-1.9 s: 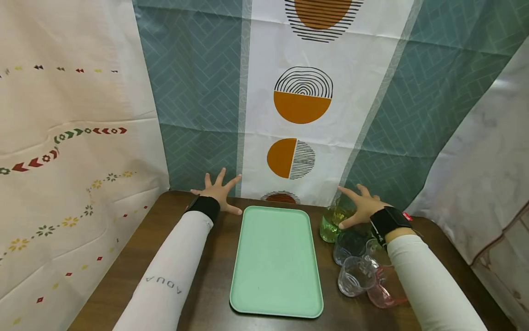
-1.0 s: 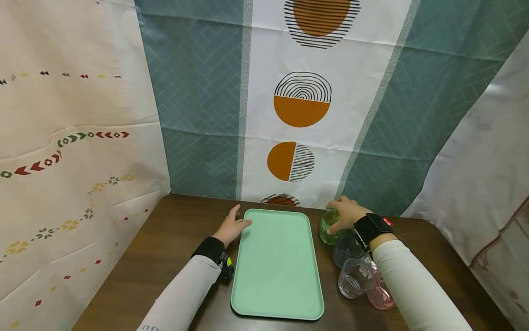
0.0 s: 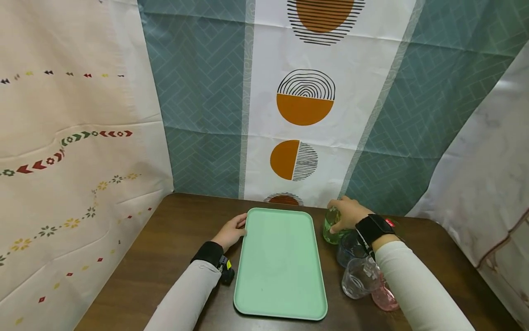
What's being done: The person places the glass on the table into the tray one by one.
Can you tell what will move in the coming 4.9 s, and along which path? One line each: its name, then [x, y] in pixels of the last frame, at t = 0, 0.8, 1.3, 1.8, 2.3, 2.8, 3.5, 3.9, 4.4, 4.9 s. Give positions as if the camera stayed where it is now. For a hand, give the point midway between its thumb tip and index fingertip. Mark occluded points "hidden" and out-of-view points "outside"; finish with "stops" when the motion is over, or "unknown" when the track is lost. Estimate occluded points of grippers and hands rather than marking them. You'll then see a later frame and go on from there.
light green glass: [334, 226] [329, 221] [317, 213] [303, 205] [286, 202] [274, 202] [262, 208] [257, 211] stops
right hand: [327, 220] [320, 213] [309, 203] [295, 195] [278, 192] [265, 193] [254, 199] [249, 202] stops

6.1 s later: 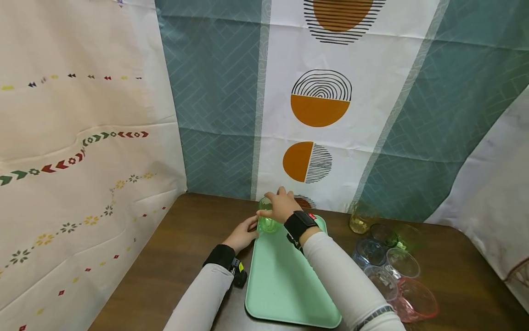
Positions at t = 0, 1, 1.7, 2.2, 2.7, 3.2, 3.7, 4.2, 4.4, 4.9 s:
yellow glass: [362, 218] [362, 218] [362, 218] [362, 218] [360, 219] [359, 218] [357, 217] [354, 216] [353, 216] [351, 212]
right hand: [259, 204] [300, 196] [341, 201] [351, 206] [356, 208] [355, 209] [353, 209] [349, 209] [348, 209] [344, 206]

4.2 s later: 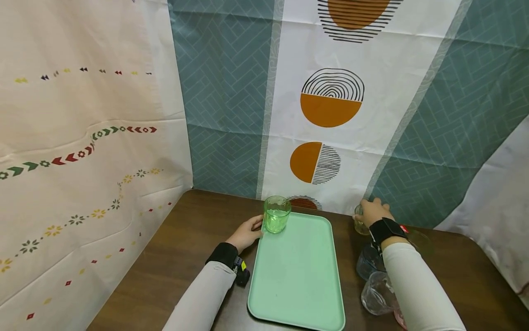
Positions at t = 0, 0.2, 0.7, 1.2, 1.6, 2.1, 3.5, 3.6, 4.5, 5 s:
yellow glass: [363, 220] [362, 220] [360, 216] [358, 216] [354, 219] [343, 218] [316, 225] [315, 226] [293, 236] [283, 240]
right hand: [357, 212] [356, 212] [352, 209] [350, 206] [346, 208] [336, 208] [308, 217] [307, 218] [284, 227] [273, 230]

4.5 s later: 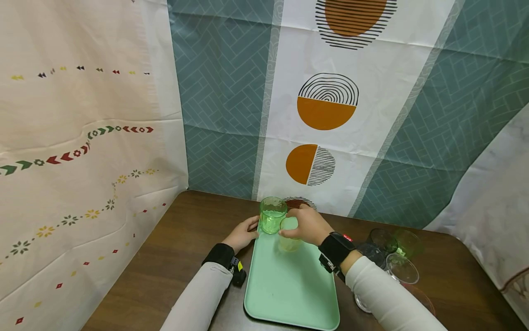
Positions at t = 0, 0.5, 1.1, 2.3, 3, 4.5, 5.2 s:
yellow glass: [289, 235] [279, 239] [270, 240] stops
right hand: [280, 226] [270, 230] [261, 232] [256, 233] [255, 233] [260, 232] [278, 231]

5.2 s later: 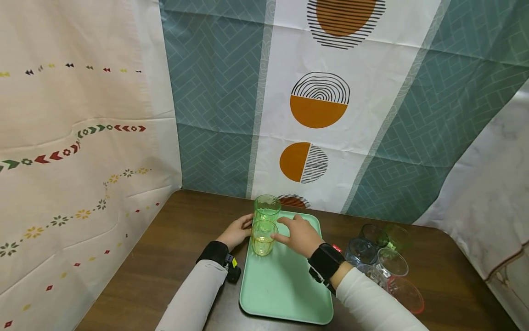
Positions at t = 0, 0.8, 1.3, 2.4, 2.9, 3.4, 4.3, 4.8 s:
right hand: [272, 229] [296, 227] [312, 225] [354, 234] [353, 238] [351, 241] [350, 245] [348, 246]

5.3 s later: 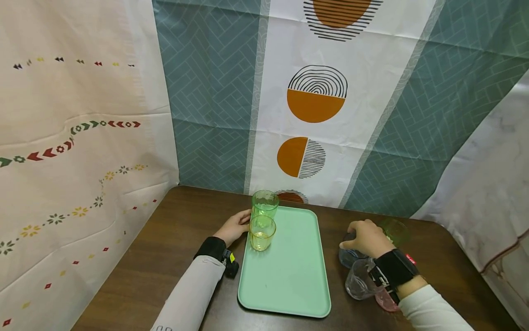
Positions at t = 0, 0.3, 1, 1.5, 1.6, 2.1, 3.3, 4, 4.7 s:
pale blue glass: [351, 250] [351, 249] [349, 248] [344, 244] [341, 244] [334, 243] [304, 247] [287, 252] [275, 258]
right hand: [343, 241] [341, 240] [338, 239] [333, 236] [331, 235] [324, 236] [295, 240] [278, 246] [265, 252]

